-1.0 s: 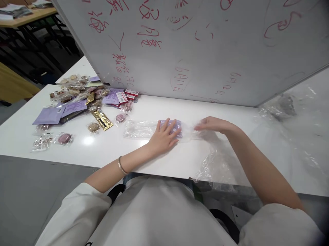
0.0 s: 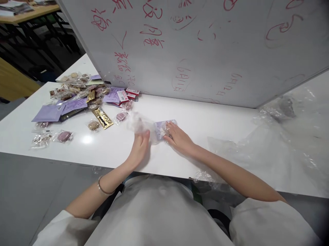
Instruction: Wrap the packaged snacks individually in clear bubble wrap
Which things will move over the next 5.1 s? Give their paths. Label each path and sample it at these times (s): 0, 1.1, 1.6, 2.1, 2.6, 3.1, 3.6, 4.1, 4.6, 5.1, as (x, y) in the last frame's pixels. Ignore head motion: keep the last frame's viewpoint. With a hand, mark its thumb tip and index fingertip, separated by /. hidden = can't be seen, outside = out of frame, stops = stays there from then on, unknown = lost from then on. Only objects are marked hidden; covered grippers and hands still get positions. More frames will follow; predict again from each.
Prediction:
purple snack packet in clear wrap: (164, 130) (262, 150) hidden hidden hidden hidden hidden hidden hidden hidden
round pink snack in clear packet: (121, 116) (121, 116) (121, 116) (121, 116) (121, 116) (121, 116) (121, 116) (140, 124) (165, 143) (168, 142)
round reddish snack in clear packet: (127, 105) (127, 105) (127, 105) (127, 105) (127, 105) (127, 105) (127, 105) (127, 105) (128, 106) (164, 154)
small clear wrap sheet: hidden hidden hidden hidden (169, 127) (169, 125) (161, 136) stops
left hand: (151, 131)/(151, 122) (191, 140)/(193, 129) (188, 134)/(189, 130) (190, 136)/(190, 137) (166, 124)/(167, 125) (140, 116)/(149, 120) (143, 115)/(143, 120) (143, 130)/(143, 123) (134, 110)/(125, 102) (160, 158)/(169, 147)
right hand: (163, 136)/(162, 124) (264, 137)/(259, 144) outside unknown

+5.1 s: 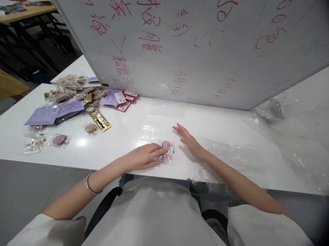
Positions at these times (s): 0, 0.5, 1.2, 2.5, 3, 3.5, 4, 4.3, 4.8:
round pink snack in clear packet: (166, 145) (166, 145) (166, 145) (166, 131) (168, 120) (166, 124) (168, 128) (166, 128) (168, 134)
round reddish snack in clear packet: (163, 156) (165, 156) (166, 148) (167, 139) (165, 128) (164, 131) (164, 132) (165, 133) hidden
small clear wrap sheet: (163, 140) (163, 140) (166, 138) (164, 128) (164, 124) (164, 127) (166, 128) (165, 130) (165, 134)
left hand: (159, 161)/(168, 150) (139, 175)/(154, 163) (146, 141)/(148, 147) (146, 137)/(151, 138) (147, 121)/(149, 127) (151, 128)/(156, 122) (148, 127)/(150, 130) (151, 128)/(149, 132) (148, 141)/(154, 135)
right hand: (180, 140)/(177, 124) (188, 179)/(176, 159) (194, 170)/(183, 149) (183, 142)/(174, 140) (179, 121)/(177, 124) (177, 129)/(170, 125) (181, 128)/(178, 129) (177, 127)/(178, 125) (181, 145)/(173, 133)

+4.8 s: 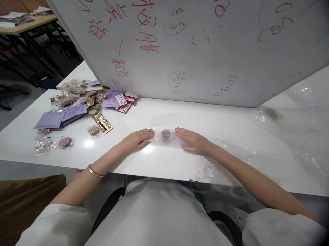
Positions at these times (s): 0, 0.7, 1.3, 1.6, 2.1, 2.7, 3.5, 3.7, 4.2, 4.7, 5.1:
round pink snack in clear packet: (166, 135) (169, 127) (173, 125) (168, 130) (168, 129) hidden hidden hidden (189, 131) (212, 136) outside
small clear wrap sheet: (166, 135) (171, 127) (174, 125) (167, 130) (162, 129) (175, 130) (201, 154) (197, 148) (189, 132) (213, 136) outside
left hand: (149, 142)/(155, 136) (162, 131)/(169, 125) (172, 136)/(176, 126) (168, 137)/(168, 125) (150, 119)/(156, 126) (177, 137)/(175, 121) (198, 169)/(211, 165) (198, 166)/(208, 161) (192, 128)/(195, 122) (212, 125)/(209, 125) (230, 179)/(234, 163)
right hand: (182, 146)/(174, 134) (180, 126)/(186, 123) (176, 120)/(174, 116) (174, 131)/(165, 122) (170, 134)/(164, 121) unknown

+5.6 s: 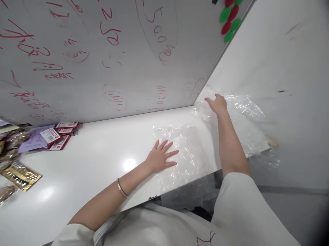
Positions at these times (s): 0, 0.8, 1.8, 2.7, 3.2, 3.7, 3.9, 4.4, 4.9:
large clear wrap sheet: (234, 113) (171, 130) (70, 176) (56, 192) outside (59, 186) (68, 186) (46, 200) (13, 211)
left hand: (177, 165)/(179, 152) (141, 126)/(139, 120) (48, 162)/(41, 165) (90, 177)/(74, 169) (51, 201)/(47, 197) (92, 224)/(101, 202) (50, 186)/(50, 177) (66, 162)/(72, 167) (36, 167)/(36, 166)
right hand: (204, 99)/(213, 94) (199, 102)/(198, 101) (139, 120)/(142, 131) (115, 188)/(110, 198) (96, 161)/(99, 135) (131, 126)/(124, 139) (132, 131)/(128, 139) (133, 132)/(132, 131) (118, 150)/(114, 136)

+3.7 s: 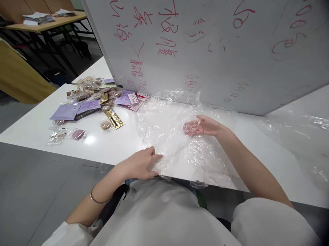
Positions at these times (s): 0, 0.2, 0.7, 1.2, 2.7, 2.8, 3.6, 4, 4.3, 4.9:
large clear wrap sheet: (167, 130) (166, 133) (177, 133) (165, 129) (165, 129) (165, 129) (165, 129) (165, 129) (183, 128) (180, 126)
purple patterned snack packet: (89, 106) (89, 106) (89, 106) (89, 106) (173, 136) (174, 137) (180, 133) (180, 133) (180, 133) (174, 130)
purple patterned snack packet: (125, 98) (125, 98) (125, 98) (125, 98) (128, 98) (128, 99) (177, 134) (179, 137) (179, 137) (179, 131)
left hand: (157, 169)/(164, 159) (138, 130)/(138, 124) (152, 118)/(152, 124) (128, 114)/(125, 114) (124, 105)/(128, 98) (122, 104)/(127, 98) (164, 136)/(174, 135) (154, 153)/(162, 151) (156, 147)/(159, 147) (155, 128)/(154, 125)
right hand: (200, 110)/(187, 119) (202, 115)/(193, 120) (201, 116)/(199, 115) (184, 126)/(182, 114) (180, 129)/(178, 123) (179, 131)/(178, 123) (187, 139)/(178, 135) (183, 166)/(178, 153) (197, 152)/(189, 151) (195, 129)/(199, 128)

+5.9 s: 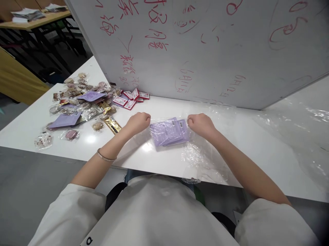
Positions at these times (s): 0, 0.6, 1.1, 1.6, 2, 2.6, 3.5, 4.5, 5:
large clear wrap sheet: (169, 131) (167, 133) (168, 130) (162, 128) (156, 128) (171, 133) hidden hidden hidden
purple patterned snack packet: (171, 133) (165, 133) (165, 130) (162, 128) (159, 129) (172, 133) hidden hidden hidden
crinkled clear wrap sheet: (206, 152) (206, 152) (206, 152) (206, 152) (206, 152) (206, 152) (206, 152) (189, 142) (170, 141)
left hand: (147, 121)/(148, 126) (148, 144)/(154, 135) (144, 127)/(145, 125) (177, 142)/(177, 136) (142, 136)/(144, 141) (162, 138)/(169, 128) (172, 132)/(172, 124) (172, 122)/(167, 125) (140, 127)/(135, 131)
right hand: (191, 122)/(188, 126) (188, 136)/(179, 131) (192, 128)/(195, 130) (174, 128)/(169, 121) (163, 142)/(165, 133) (169, 143)/(172, 118) unknown

